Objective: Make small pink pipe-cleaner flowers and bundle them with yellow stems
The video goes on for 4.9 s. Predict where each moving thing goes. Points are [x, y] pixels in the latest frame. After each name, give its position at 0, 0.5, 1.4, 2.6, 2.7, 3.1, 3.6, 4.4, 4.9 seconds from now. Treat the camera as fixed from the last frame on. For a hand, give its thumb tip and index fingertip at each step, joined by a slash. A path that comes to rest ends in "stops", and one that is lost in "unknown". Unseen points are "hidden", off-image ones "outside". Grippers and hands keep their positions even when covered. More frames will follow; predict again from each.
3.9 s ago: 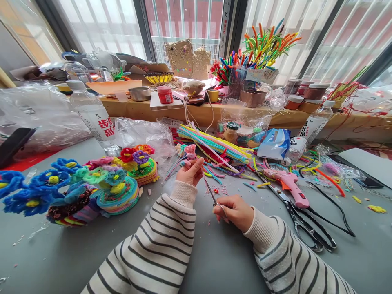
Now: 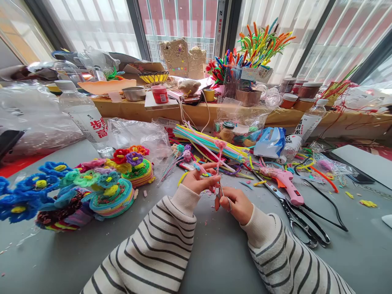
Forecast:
right hand: [220, 199]/[216, 212] [217, 195]/[220, 209] [219, 196]/[218, 209] [218, 192]/[224, 207] [220, 192]/[222, 206] [220, 194]/[219, 205] [222, 193]/[217, 205] [222, 193]/[219, 204] [218, 193]/[221, 206]

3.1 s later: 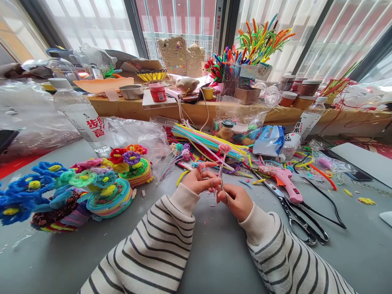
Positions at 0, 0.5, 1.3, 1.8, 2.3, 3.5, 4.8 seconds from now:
pink pipe-cleaner flower: [224, 151] [225, 150] [222, 151] [221, 150] [214, 148] [226, 149] [222, 148]

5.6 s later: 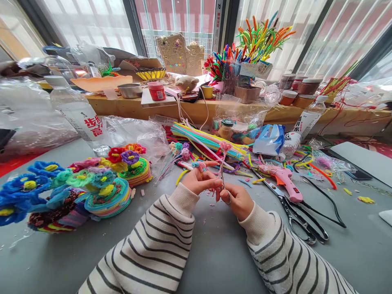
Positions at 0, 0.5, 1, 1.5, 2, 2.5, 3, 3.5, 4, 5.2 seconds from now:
pink pipe-cleaner flower: [225, 150] [225, 151] [224, 151] [224, 151] [220, 151] [222, 152] [217, 151] stops
left hand: [223, 181]/[218, 165] [222, 176]/[216, 179] [220, 176]/[215, 179] [219, 175]/[214, 177] [221, 175]/[216, 178] [219, 175]/[215, 178] [218, 173]/[213, 176] [222, 179]/[217, 182] stops

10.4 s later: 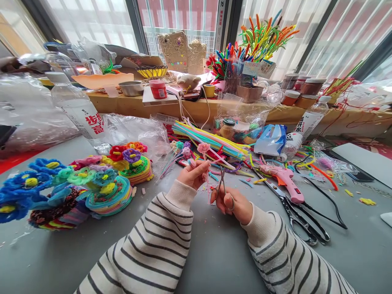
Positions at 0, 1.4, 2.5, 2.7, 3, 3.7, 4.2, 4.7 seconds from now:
small metal scissors: [221, 183] [214, 196] [217, 191] [214, 196] [213, 200] [215, 194] [212, 200] [212, 198]
pink pipe-cleaner flower: [204, 151] [196, 151] [190, 151] stops
left hand: [211, 164]/[206, 169] [207, 161]/[202, 167] [204, 159]/[197, 164] [203, 159]/[198, 162] [203, 159]/[198, 163] [200, 156]/[200, 157] stops
right hand: [224, 196]/[213, 206] [217, 208]/[214, 221] [215, 200]/[217, 213] [216, 207]/[213, 219] [211, 210]/[216, 222] [218, 204]/[212, 219] [214, 212]/[213, 225] [212, 209]/[214, 225]

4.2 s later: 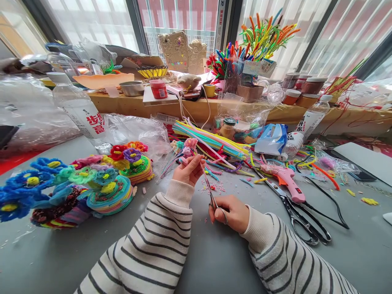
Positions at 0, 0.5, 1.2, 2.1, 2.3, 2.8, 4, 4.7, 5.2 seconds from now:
small metal scissors: [213, 199] [212, 198] [217, 192] [214, 193] [215, 192] [226, 182] [219, 188] [215, 194] [215, 194]
pink pipe-cleaner flower: [191, 147] [189, 148] [188, 148] [198, 151] [197, 151] [198, 149] [202, 154] [201, 155] [197, 153]
left hand: [201, 155]/[200, 157] [201, 156]/[199, 157] [199, 155]/[198, 156] [211, 163]/[208, 165] [209, 162]/[206, 164] [205, 159]/[201, 161] [207, 160]/[204, 161] [208, 161]/[204, 161] [204, 158]/[200, 159]
right hand: [214, 212]/[213, 224] [212, 209]/[214, 224] [218, 202]/[213, 216] [213, 203]/[217, 220] [212, 200]/[218, 217] [215, 189]/[215, 198] [219, 198]/[212, 211] [215, 206]/[214, 222] [210, 202]/[221, 218]

